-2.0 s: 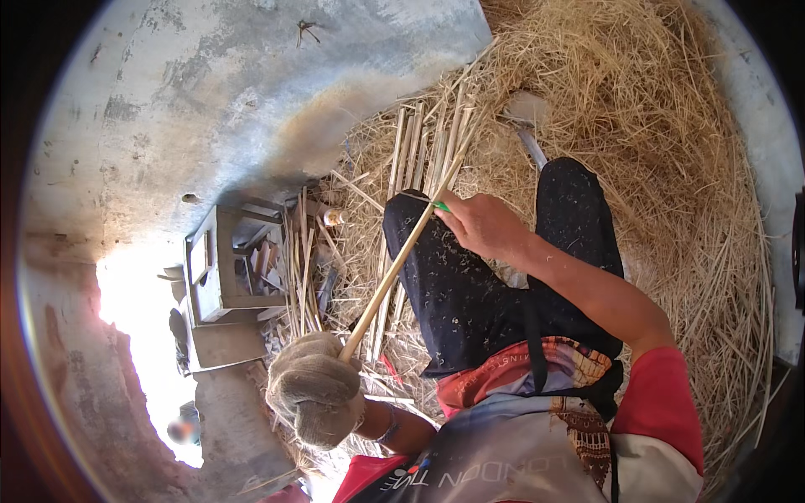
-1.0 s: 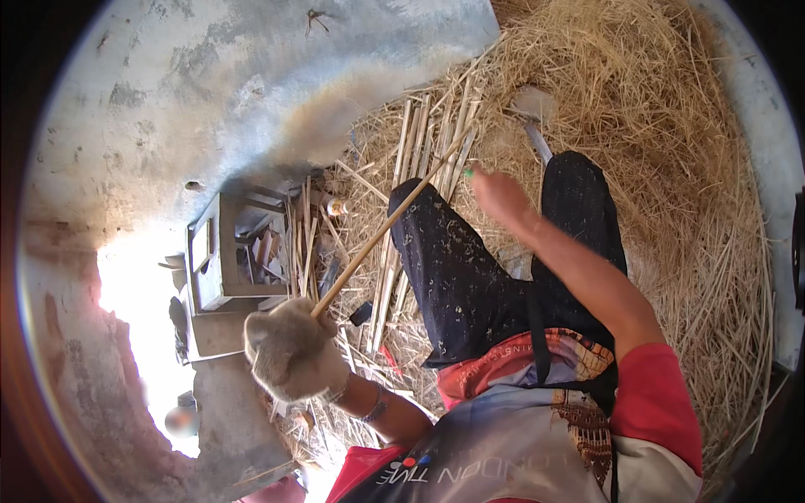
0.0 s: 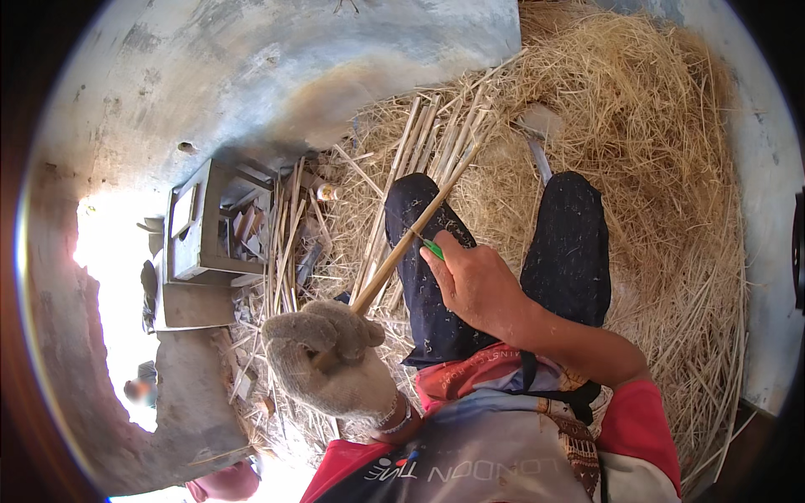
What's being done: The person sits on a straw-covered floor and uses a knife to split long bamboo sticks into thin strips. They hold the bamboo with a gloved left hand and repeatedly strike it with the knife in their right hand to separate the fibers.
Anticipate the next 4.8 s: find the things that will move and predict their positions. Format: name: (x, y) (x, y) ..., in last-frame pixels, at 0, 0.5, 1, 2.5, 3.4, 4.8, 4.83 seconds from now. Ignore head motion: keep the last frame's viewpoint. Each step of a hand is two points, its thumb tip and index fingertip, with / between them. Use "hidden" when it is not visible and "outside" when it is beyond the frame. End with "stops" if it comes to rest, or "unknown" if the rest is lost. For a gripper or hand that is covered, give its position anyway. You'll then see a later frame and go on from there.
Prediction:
long bamboo stick: (415, 230) (430, 248) (450, 250) (429, 232) (416, 225) (434, 202) (430, 203)
green-handled knife: (428, 244) (422, 295) (485, 217) (472, 196) (480, 181) (474, 174) (473, 177)
left hand: (273, 333)/(316, 334) (298, 361)/(353, 348) (315, 379)/(372, 349) (262, 352)/(325, 348) (257, 352)/(319, 352) (236, 326)/(285, 334) (233, 324)/(281, 331)
right hand: (426, 260)/(446, 259) (431, 298)/(445, 289) (474, 221)/(487, 222) (471, 207)/(482, 208) (479, 194)/(486, 189) (474, 182)/(484, 181) (470, 184)/(480, 185)

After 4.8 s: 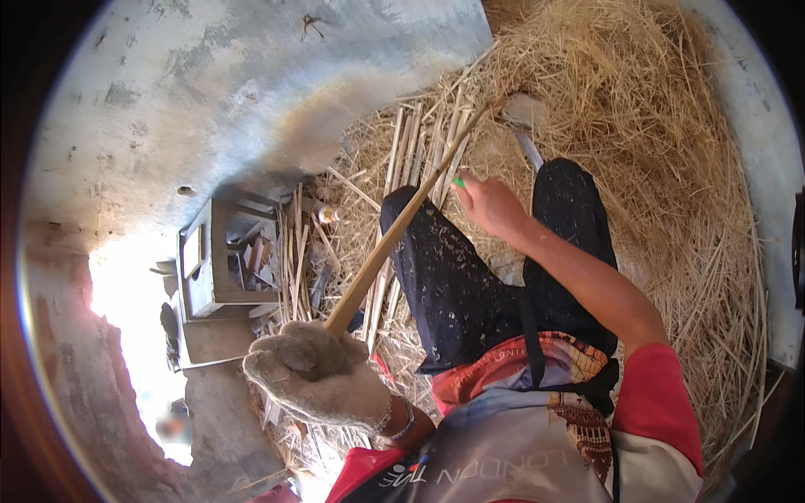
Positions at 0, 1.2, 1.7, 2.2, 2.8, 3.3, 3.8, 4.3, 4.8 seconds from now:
long bamboo stick: (402, 220) (400, 244) (424, 231) (416, 231) (415, 228) (416, 221) (421, 225) (409, 234) (412, 211)
green-handled knife: (457, 181) (430, 220) (468, 196) (450, 192) (473, 169) (441, 195) (475, 162) (446, 187) (459, 159)
left hand: (238, 357)/(280, 359) (329, 379)/(342, 371) (345, 379)/(352, 368) (331, 383)/(347, 373) (264, 381)/(322, 371) (253, 374)/(302, 365) (268, 377)/(323, 368) (279, 382)/(330, 369) (248, 356)/(288, 356)
right hand: (455, 189)/(466, 187) (443, 224)/(452, 215) (461, 213)/(473, 209) (454, 200)/(464, 198) (467, 183)/(472, 176) (447, 198)/(449, 185) (470, 178)/(478, 173) (461, 189)/(463, 177) (461, 171)/(463, 161)

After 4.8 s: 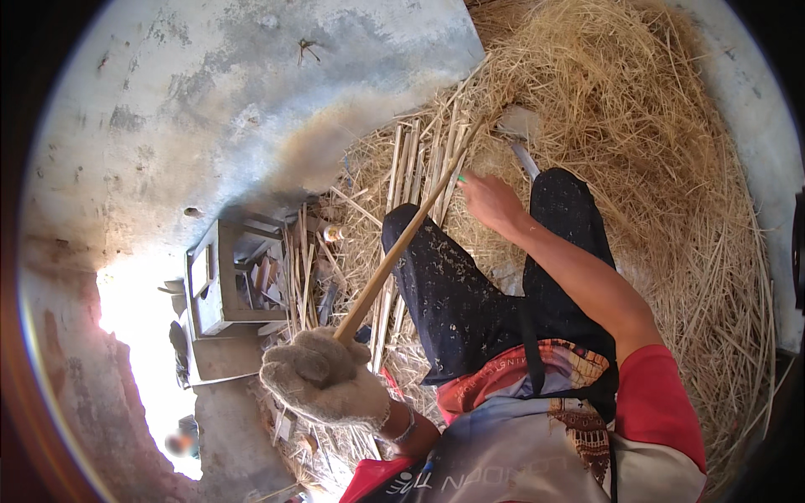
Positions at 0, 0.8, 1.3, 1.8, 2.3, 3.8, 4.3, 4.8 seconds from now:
long bamboo stick: (410, 231) (420, 245) (408, 247) (405, 251) (402, 264) (405, 244) (402, 242) (405, 250)
green-handled knife: (458, 177) (472, 183) (449, 201) (424, 265) (409, 324) (436, 217) (452, 201) (445, 218)
left hand: (260, 367)/(297, 367) (374, 359)/(359, 376) (301, 394)/(350, 382) (283, 373)/(320, 368) (290, 378)/(331, 368) (264, 380)/(302, 374) (275, 375)/(317, 371) (349, 412)/(353, 389)
right hand: (460, 188)/(462, 179) (473, 195)/(474, 185) (452, 211)/(457, 203) (427, 281)/(441, 273) (423, 316)/(436, 305) (440, 228)/(445, 220) (446, 214)/(456, 209) (451, 225)/(456, 219)

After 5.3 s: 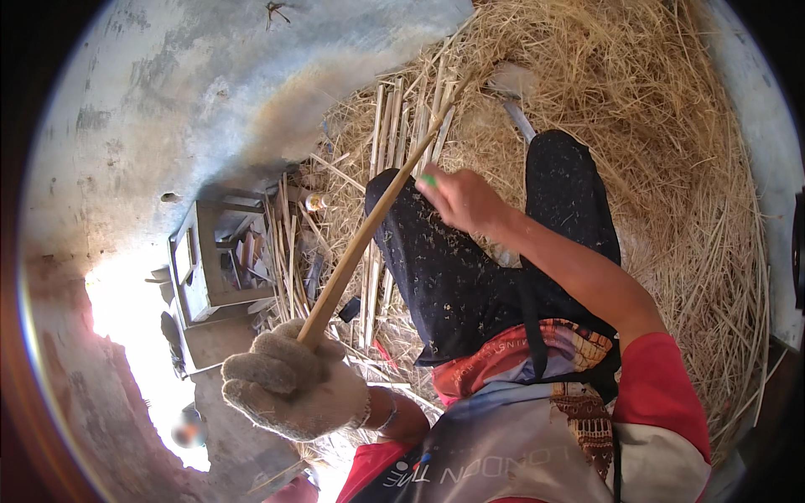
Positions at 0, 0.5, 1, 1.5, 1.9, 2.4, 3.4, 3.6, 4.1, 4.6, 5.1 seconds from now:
long bamboo stick: (381, 207) (391, 201) (396, 228) (382, 231) (409, 221) (421, 208) (382, 178) (369, 180) (384, 222) (366, 231) (374, 231)
green-handled knife: (425, 179) (455, 140) (413, 207) (401, 211) (454, 164) (451, 169) (442, 135) (454, 125) (443, 185) (378, 260) (411, 198)
left hand: (234, 378)/(277, 382) (232, 369)/(281, 367) (352, 425)/(347, 392) (337, 402)/(333, 373) (386, 413)/(367, 401) (373, 417)/(375, 406) (273, 326)/(280, 314) (233, 305)/(262, 301) (273, 350)/(277, 336) (235, 362)/(263, 328) (243, 360)/(270, 325)
right hand: (429, 177)/(431, 171) (452, 150)/(460, 152) (427, 208)/(437, 196) (413, 218)/(419, 203) (451, 182)/(460, 177) (458, 177)/(463, 167) (444, 140)/(450, 138) (446, 139)/(454, 139) (431, 203)/(439, 195) (387, 258)/(399, 243) (410, 216)/(420, 203)

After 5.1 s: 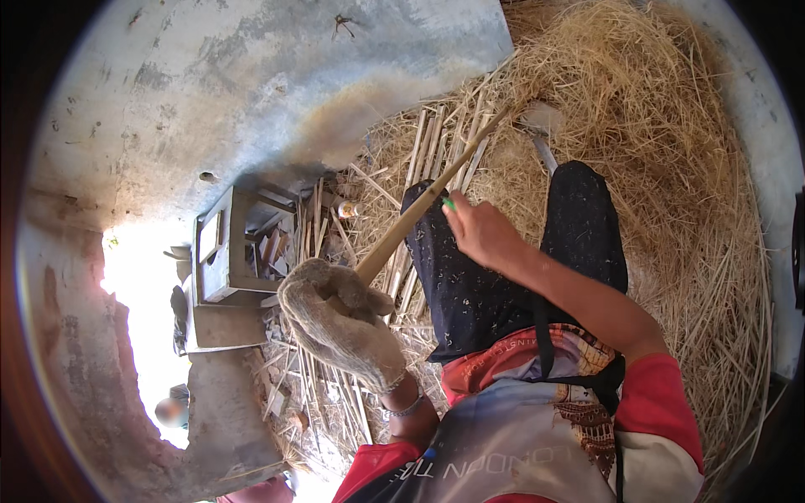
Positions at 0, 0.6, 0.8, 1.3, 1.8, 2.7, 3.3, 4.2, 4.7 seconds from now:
long bamboo stick: (426, 200) (436, 198) (454, 195) (455, 192) (440, 187) (428, 193) (424, 196) (424, 206) (421, 199)
green-handled knife: (447, 201) (430, 201) (463, 184) (457, 180) (468, 159) (452, 181) (465, 165) (440, 219) (449, 190)
left hand: (289, 290)/(320, 268) (288, 290)/(323, 269) (304, 288)/(340, 272) (311, 285)/(346, 276) (284, 291)/(302, 274) (281, 281)/(299, 277) (271, 306)/(287, 289) (285, 315)/(315, 309) (284, 300)/(318, 296)
right hand: (444, 215)/(453, 207) (444, 210)/(451, 201) (463, 197)/(467, 187) (469, 188)/(468, 180) (468, 166)/(472, 164) (463, 180)/(465, 182) (468, 172)/(472, 169) (442, 229)/(449, 219) (451, 203)/(461, 200)

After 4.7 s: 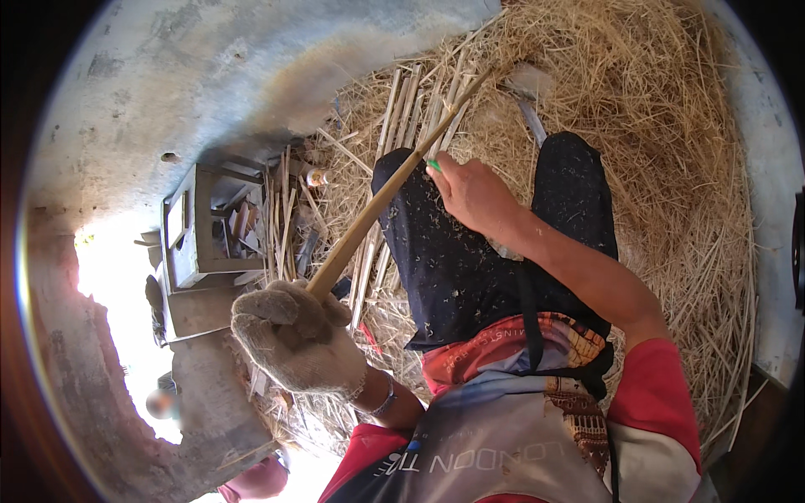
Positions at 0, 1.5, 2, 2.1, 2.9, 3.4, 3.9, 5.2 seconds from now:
long bamboo stick: (395, 182) (401, 178) (436, 176) (428, 181) (430, 183) (422, 178) (421, 180) (411, 173)
green-handled knife: (429, 162) (438, 146) (469, 123) (460, 131) (478, 129) (451, 162) (446, 154) (446, 148)
left hand: (239, 321)/(277, 310) (231, 322)/(269, 303) (257, 333)/(309, 308) (251, 341)/(305, 314) (251, 342)/(297, 312) (243, 342)/(288, 316) (250, 328)/(297, 309) (243, 320)/(278, 308)
right hand: (431, 177)/(443, 173) (440, 156)/(446, 148) (477, 136)/(480, 128) (459, 145)/(461, 130) (478, 136)/(485, 136) (437, 189)/(442, 177) (449, 158)/(453, 150) (449, 154)/(455, 152)

